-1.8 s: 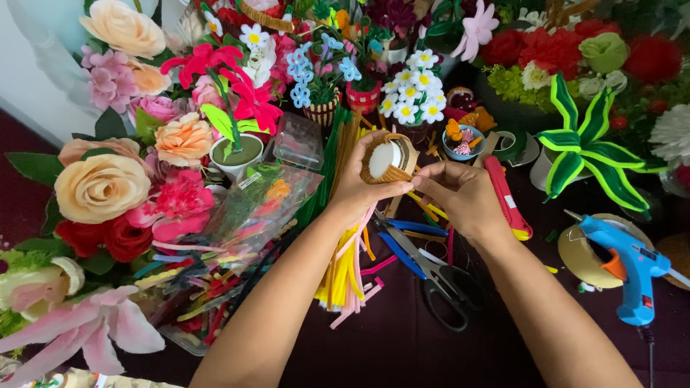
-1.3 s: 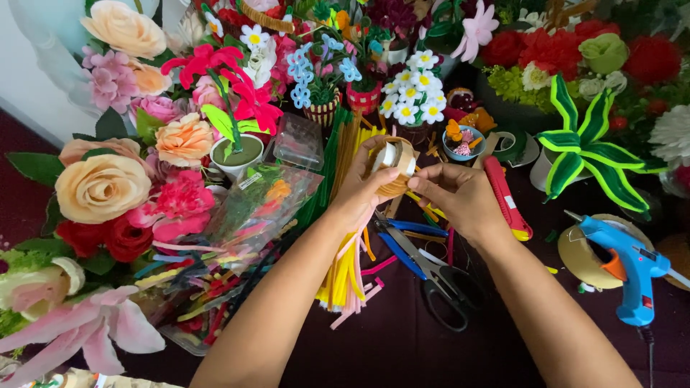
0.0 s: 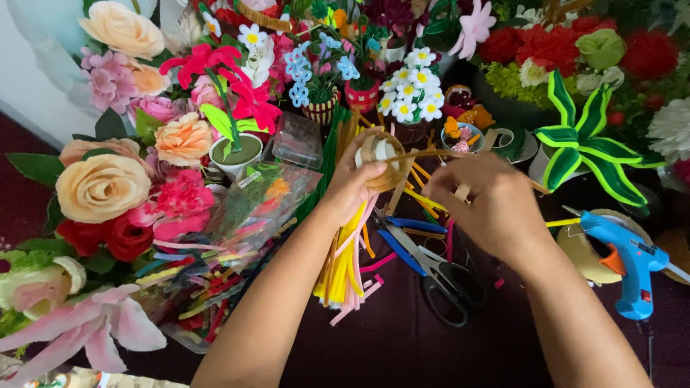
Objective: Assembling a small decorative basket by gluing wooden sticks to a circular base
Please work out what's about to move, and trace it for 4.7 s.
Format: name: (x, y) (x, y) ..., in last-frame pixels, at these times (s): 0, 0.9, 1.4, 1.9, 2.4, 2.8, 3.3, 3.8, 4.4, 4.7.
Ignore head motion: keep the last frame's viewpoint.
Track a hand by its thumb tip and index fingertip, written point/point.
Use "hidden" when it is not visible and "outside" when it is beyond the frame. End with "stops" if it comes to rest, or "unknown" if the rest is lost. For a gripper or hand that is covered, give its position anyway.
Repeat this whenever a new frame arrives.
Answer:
small round basket wrapped in brown pipe cleaners: (381, 161) (370, 157) (372, 158) (371, 159) (354, 150) (384, 160) (395, 161) (391, 158) (395, 161) (396, 164)
blue-handled cutting pliers: (403, 234) (409, 181) (408, 182) (407, 183) (383, 229) (396, 235) stops
brown pipe cleaner: (464, 157) (453, 136) (462, 140) (447, 185) (434, 179) hidden hidden hidden hidden hidden
left hand: (387, 168)/(381, 131) (377, 160)/(365, 126) (378, 161)/(368, 127) (382, 163)/(370, 126) (364, 153)/(342, 121) (405, 180)/(384, 130) (409, 184)/(394, 130) (409, 181)/(388, 128) (411, 183)/(391, 130) (413, 186)/(395, 132)
right hand: (427, 192)/(431, 184) (410, 200)/(401, 189) (403, 187)/(398, 188) (404, 188)/(407, 198) (373, 247)/(390, 209) (411, 168)/(406, 160) (419, 167)/(417, 164) (412, 166)/(411, 163) (411, 172)/(409, 171) (414, 174)/(407, 173)

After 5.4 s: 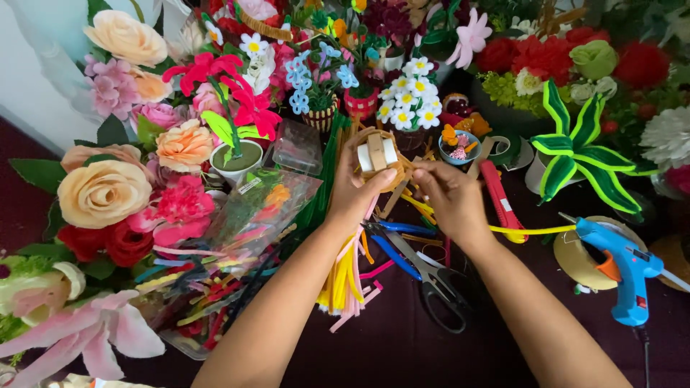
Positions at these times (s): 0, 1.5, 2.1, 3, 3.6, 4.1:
small round basket wrapped in brown pipe cleaners: (379, 160) (390, 175) (386, 165) (390, 170) (394, 179) (379, 171)
brown pipe cleaner: (415, 168) (476, 201) (411, 179) (414, 180) (420, 184) (448, 147)
left hand: (396, 173)/(373, 133) (399, 197)/(391, 148) (422, 189)/(393, 144) (394, 171)/(387, 147) (389, 174)/(401, 145) (389, 175)/(386, 143)
right hand: (414, 173)/(407, 165) (414, 190)/(414, 193) (416, 178)/(406, 172) (410, 185)/(407, 183) (412, 191)/(405, 187) (415, 193)/(414, 189)

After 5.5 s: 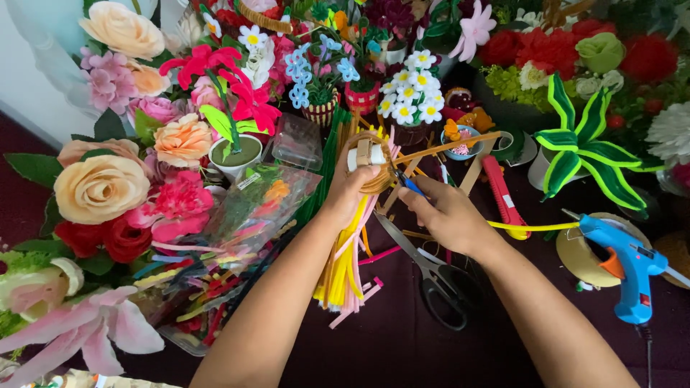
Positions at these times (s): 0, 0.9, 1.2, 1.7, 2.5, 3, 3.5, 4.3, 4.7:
small round basket wrapped in brown pipe cleaners: (371, 162) (354, 154) (371, 157) (388, 165) (391, 165) (373, 154) (372, 150) (385, 165) (389, 167)
blue-handled cutting pliers: (410, 184) (382, 233) (396, 238) stops
brown pipe cleaner: (447, 145) (414, 200) (414, 200) hidden hidden (419, 199) (434, 145) (450, 192) (450, 193)
left hand: (380, 169)/(372, 133) (365, 159)/(348, 129) (391, 170)/(368, 124) (414, 185)/(393, 136) (414, 187)/(397, 138) (369, 153)/(383, 138) (408, 170)/(362, 116) (401, 179)/(393, 133) (400, 185)/(399, 137)
right hand: (406, 192)/(402, 207) (374, 249)/(396, 221) (409, 179)/(403, 175) (413, 170)/(415, 171) (410, 181)/(406, 176) (392, 207)/(389, 200) (443, 156)/(433, 139) (417, 180)/(415, 182) (418, 183)/(418, 188)

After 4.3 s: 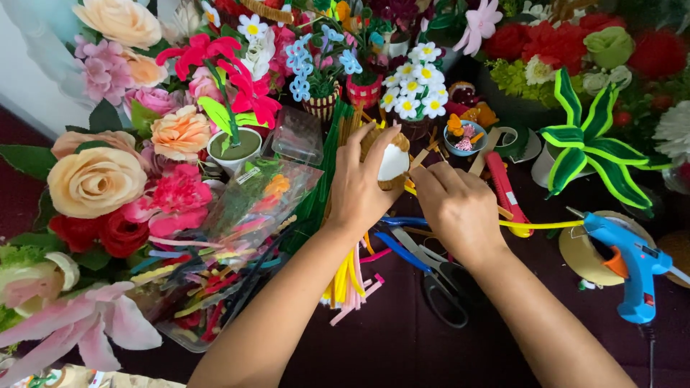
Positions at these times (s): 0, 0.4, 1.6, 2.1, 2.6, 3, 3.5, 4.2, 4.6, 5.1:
small round basket wrapped in brown pipe cleaners: (388, 160) (392, 162) (389, 155) (393, 156) (401, 174) (383, 164) (363, 149) (374, 156) stops
blue-handled cutting pliers: (399, 237) (399, 237) (399, 237) (399, 237) (399, 237) (399, 237) (397, 219) (416, 179) stops
brown pipe cleaner: (458, 189) (458, 189) (418, 169) (420, 168) (425, 179) (422, 156) (403, 127) (428, 147) stops
left hand: (404, 174)/(397, 127) (403, 181)/(402, 131) (425, 180)/(394, 133) (411, 187)/(388, 134) (404, 170)/(407, 143) (400, 169)/(394, 139) (369, 150)/(358, 128) (382, 162)/(372, 133) (382, 161)/(372, 130) (383, 159)/(371, 125)
right hand: (421, 175)/(418, 178) (422, 179)/(422, 184) (421, 167)/(410, 161) (420, 173)/(419, 169) (414, 183)/(413, 180) (423, 170)/(431, 160) (397, 236)/(397, 206) (413, 187)/(409, 182) (408, 180)/(408, 195) (410, 183)/(411, 192)

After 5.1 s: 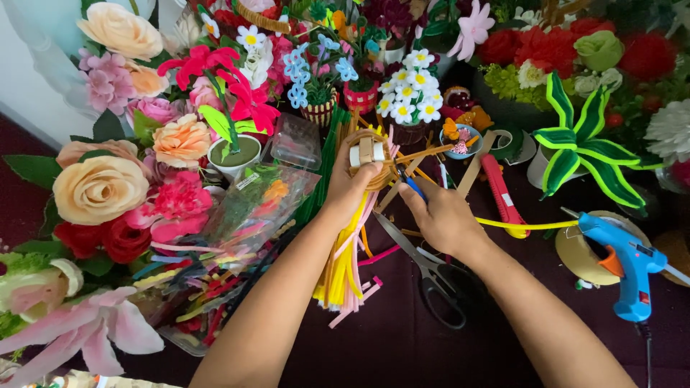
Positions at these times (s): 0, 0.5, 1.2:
small round basket wrapped in brown pipe cleaners: (369, 160) (354, 152) (386, 163)
blue-handled cutting pliers: (410, 184) (379, 236) (394, 236)
brown pipe cleaner: (424, 152) (398, 193) hidden
left hand: (380, 163)/(367, 130) (359, 154)/(348, 131) (397, 177)/(390, 136)
right hand: (406, 186)/(408, 195) (375, 255)/(388, 220) (418, 171)/(409, 172)

